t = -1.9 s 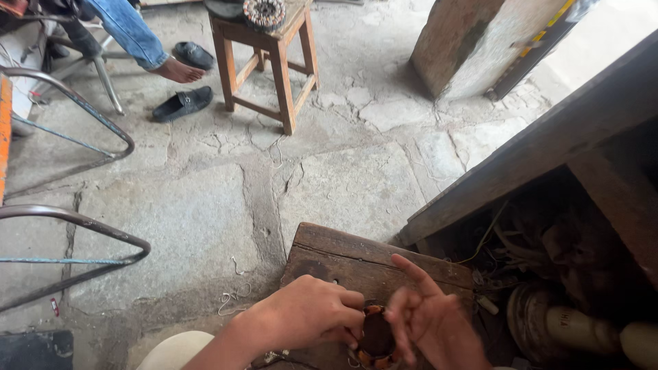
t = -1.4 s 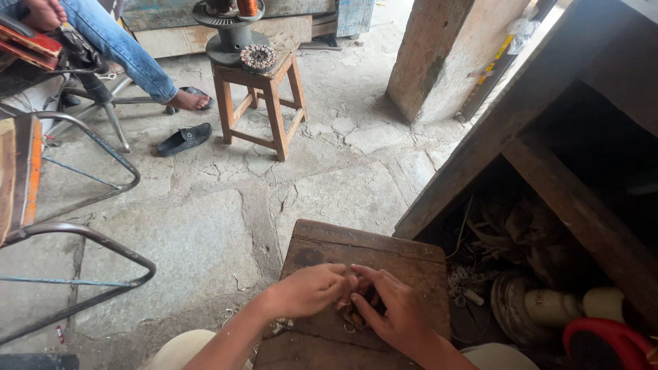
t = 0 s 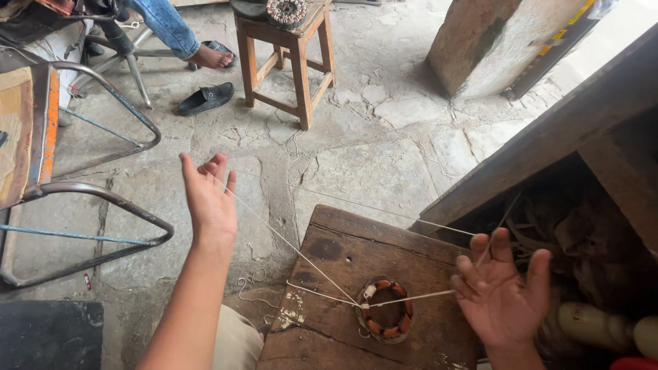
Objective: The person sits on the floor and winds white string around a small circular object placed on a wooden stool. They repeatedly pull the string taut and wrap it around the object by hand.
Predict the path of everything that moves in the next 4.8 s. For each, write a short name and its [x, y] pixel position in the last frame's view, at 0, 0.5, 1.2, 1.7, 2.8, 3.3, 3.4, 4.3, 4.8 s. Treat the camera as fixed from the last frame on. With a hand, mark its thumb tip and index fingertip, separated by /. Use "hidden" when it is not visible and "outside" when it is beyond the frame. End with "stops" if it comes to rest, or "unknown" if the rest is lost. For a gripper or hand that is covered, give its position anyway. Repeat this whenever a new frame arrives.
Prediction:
white string: [355, 302] [365, 300] [358, 306] [373, 308] [356, 315] [383, 319] [371, 314] [330, 276] [331, 281]
left hand: [176, 157]/[207, 166] [359, 227]/[345, 189] [204, 155]/[200, 160] [387, 281]/[374, 279] [263, 186]/[263, 187] [393, 303]/[367, 299] [378, 274]/[368, 284] [315, 205]/[287, 170] [328, 230]/[315, 217]
right hand: [550, 252]/[495, 229] [483, 276]/[420, 267] [518, 279]/[453, 298] [475, 293]/[403, 289] [472, 301]/[421, 301] [449, 304]/[403, 300] [449, 301]/[409, 297] [376, 326]/[376, 316] [373, 314]/[375, 303]

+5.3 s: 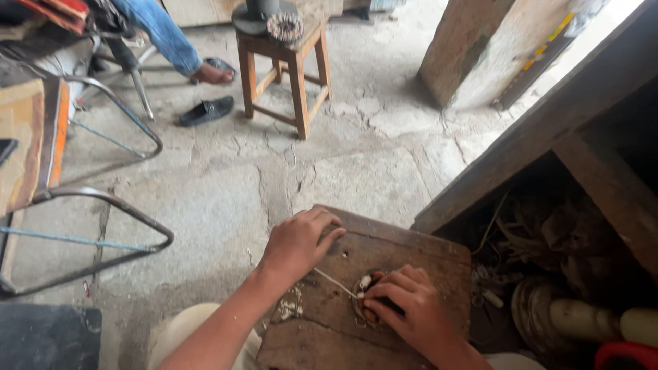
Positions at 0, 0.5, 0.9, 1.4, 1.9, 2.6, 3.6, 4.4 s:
white string: [334, 282] [360, 297] [366, 293] [311, 263] [315, 266] [375, 310] [376, 302] [370, 299]
left hand: [341, 237]/[332, 231] [360, 298]/[355, 287] [365, 308]/[357, 295] [358, 301]/[361, 292] [374, 307]/[363, 289] [376, 305]/[371, 292] [380, 321]/[378, 297] [374, 282]/[383, 278]
right hand: [368, 304]/[370, 297] [370, 305]/[372, 294] [373, 305]/[376, 293] [378, 302]/[382, 290] [396, 299]/[397, 289] [393, 300]/[395, 289] [388, 309]/[393, 297] [392, 316]/[393, 307]

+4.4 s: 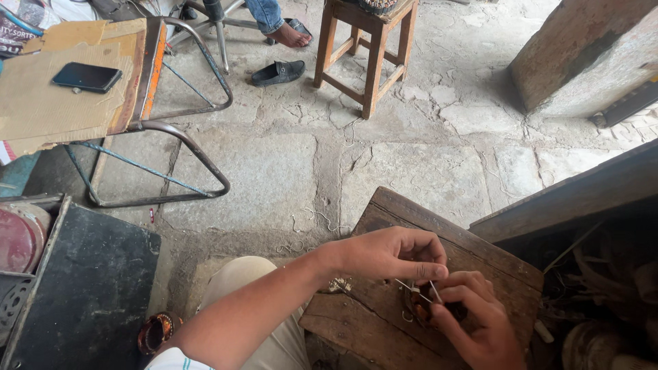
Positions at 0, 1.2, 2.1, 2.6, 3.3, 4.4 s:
white string: [419, 291] [378, 229] [434, 279] [405, 276] [401, 271] [334, 237]
left hand: [439, 276]/[442, 274] [451, 294]/[458, 247] [430, 286]/[426, 259] [323, 122]/[311, 96] [364, 148]/[354, 127] [250, 135]/[246, 142]
right hand: [435, 313]/[438, 304] [455, 292]/[428, 288] [470, 291]/[448, 301] [501, 289]/[482, 301] [488, 281]/[469, 291] [447, 272]/[452, 255]

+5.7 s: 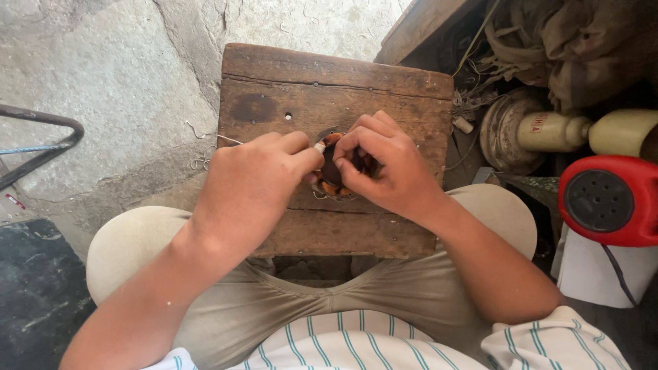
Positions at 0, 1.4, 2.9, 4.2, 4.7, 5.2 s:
white string: [232, 140] [309, 165] [307, 168] [336, 172] [348, 164] [294, 173]
left hand: [303, 177]/[306, 166] [322, 195]/[312, 154] [313, 183]/[304, 154] [311, 157]/[299, 153] [298, 148]/[280, 109] [126, 42]/[104, 32]
right hand: [340, 168]/[340, 159] [330, 169]/[335, 158] [333, 173]/[336, 166] [384, 157]/[376, 174] [375, 166]/[365, 179] [401, 151]/[387, 172]

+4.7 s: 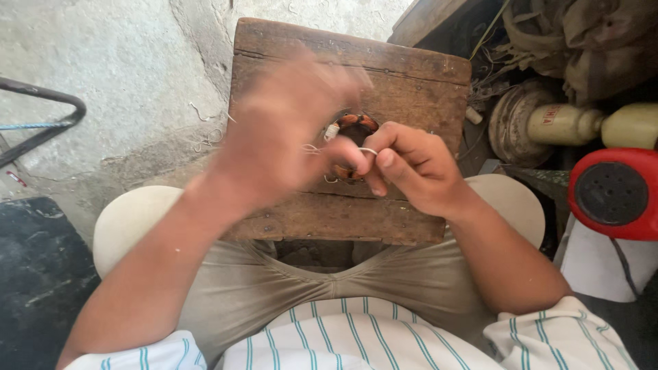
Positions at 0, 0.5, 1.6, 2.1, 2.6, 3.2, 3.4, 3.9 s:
white string: [362, 150] [307, 158] [302, 152] [347, 157] [335, 155] [320, 153] [317, 152] [326, 159]
left hand: [311, 132]/[294, 91] [138, 14]/[115, 2] [190, 41]/[216, 51] [335, 156]/[329, 130] unknown
right hand: [389, 154]/[378, 167] [417, 138]/[401, 160] [412, 129]/[395, 143] [384, 141]/[372, 153] [366, 143]/[369, 134] [331, 156]/[335, 149] [332, 155]/[340, 151] [351, 140]/[357, 135]

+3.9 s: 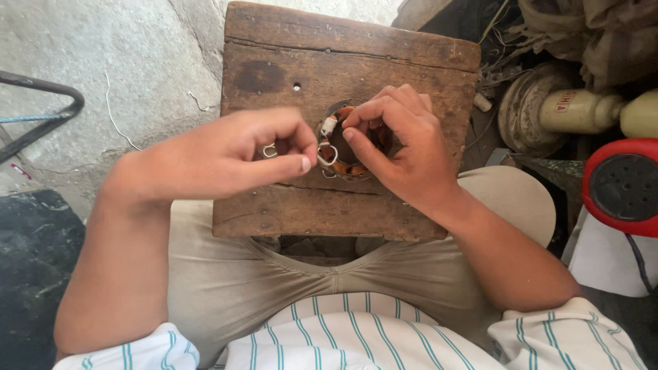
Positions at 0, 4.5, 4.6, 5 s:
white string: [321, 154] [265, 147] [266, 151] [167, 142]
left hand: [321, 168]/[318, 149] [55, 4]/outside [73, 14]/outside [303, 145]/[311, 137]
right hand: [348, 132]/[354, 127] [414, 112]/[382, 117] [359, 136]/[361, 124] [346, 141]/[349, 126]

